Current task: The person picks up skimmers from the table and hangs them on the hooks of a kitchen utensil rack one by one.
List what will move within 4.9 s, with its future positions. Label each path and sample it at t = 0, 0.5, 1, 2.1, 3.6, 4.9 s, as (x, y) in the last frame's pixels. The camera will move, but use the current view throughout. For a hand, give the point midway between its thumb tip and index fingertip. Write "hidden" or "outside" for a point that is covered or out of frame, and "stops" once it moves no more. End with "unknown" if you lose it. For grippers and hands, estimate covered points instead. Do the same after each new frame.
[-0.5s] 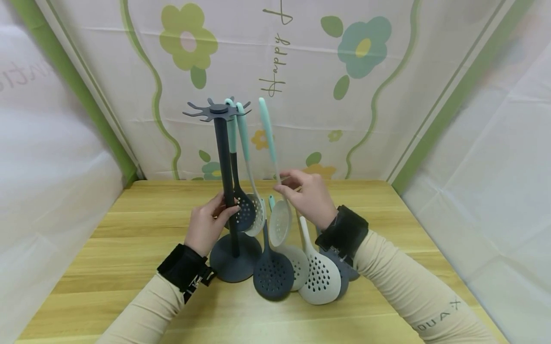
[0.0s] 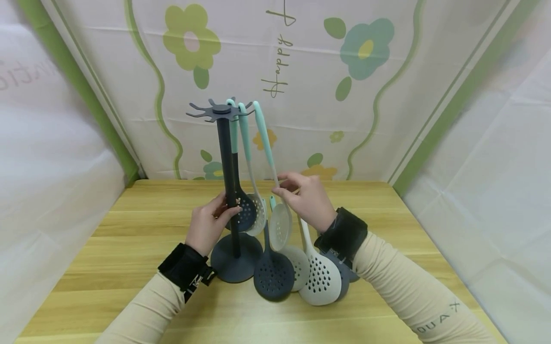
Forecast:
white skimmer with mint handle: (275, 178) (275, 179) (274, 180) (272, 180) (276, 178) (262, 178)
right hand: (273, 186) (273, 188) (271, 189) (269, 190) (274, 186) (261, 191)

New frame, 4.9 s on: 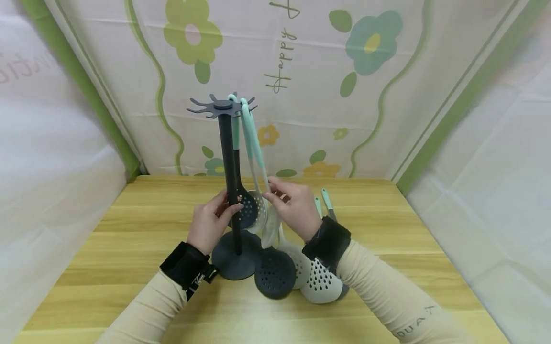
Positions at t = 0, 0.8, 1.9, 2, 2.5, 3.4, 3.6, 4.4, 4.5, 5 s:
right hand: (263, 189) (257, 189) (255, 191) (255, 191) (256, 190) (260, 188) (262, 188) (276, 186) (277, 186) (283, 186)

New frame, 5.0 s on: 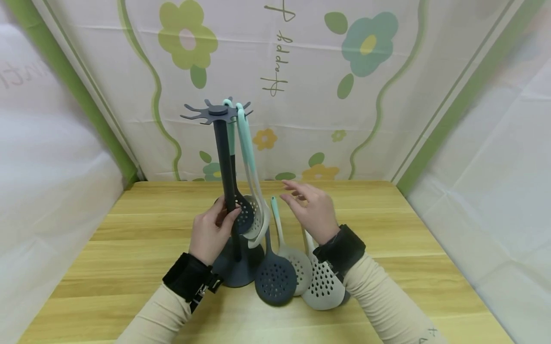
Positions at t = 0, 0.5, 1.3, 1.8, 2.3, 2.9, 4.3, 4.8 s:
right hand: (281, 191) (289, 191) (302, 193) (310, 195) (316, 198) (323, 199) (336, 212) (338, 219)

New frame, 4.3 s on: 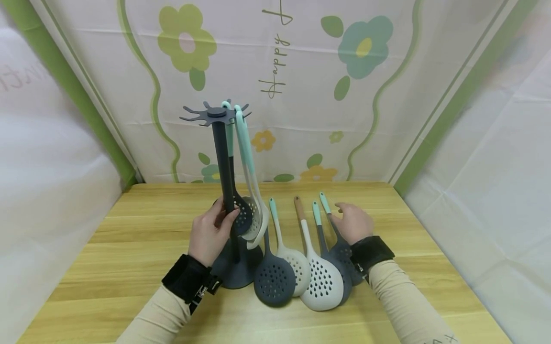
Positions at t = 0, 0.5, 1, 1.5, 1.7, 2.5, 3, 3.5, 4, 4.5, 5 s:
dark gray skimmer with mint handle: (337, 235) (337, 235) (337, 235) (338, 234) (337, 234) (337, 233) (337, 233) (339, 230) (342, 222) (341, 219) (340, 217)
right hand: (334, 212) (336, 220) (336, 227) (336, 232) (337, 236) (338, 241) (340, 240) (340, 239) (341, 226) (340, 222) (339, 218)

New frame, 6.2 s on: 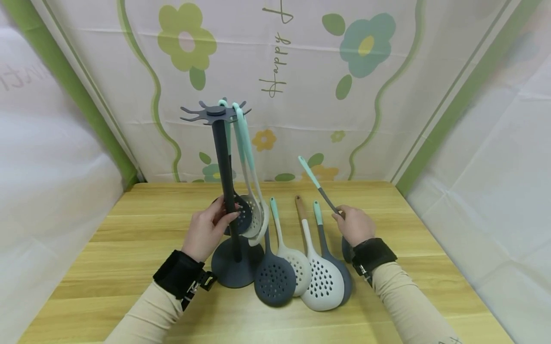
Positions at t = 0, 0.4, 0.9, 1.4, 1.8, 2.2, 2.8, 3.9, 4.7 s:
dark gray skimmer with mint handle: (337, 212) (335, 210) (330, 208) (328, 204) (325, 202) (320, 197) (315, 196) (304, 192) (294, 183)
right hand: (336, 213) (334, 213) (331, 211) (328, 207) (324, 205) (321, 203) (316, 203) (305, 201) (294, 198)

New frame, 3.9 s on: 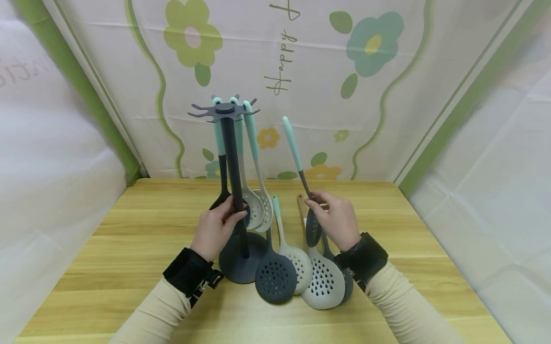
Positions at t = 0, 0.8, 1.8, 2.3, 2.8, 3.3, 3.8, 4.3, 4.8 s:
dark gray skimmer with mint handle: (307, 190) (298, 181) (291, 178) (290, 180) (288, 181) (284, 181) (280, 182) (276, 181) (275, 179)
right hand: (308, 200) (297, 196) (292, 195) (292, 195) (291, 196) (287, 198) (283, 199) (278, 200) (276, 197)

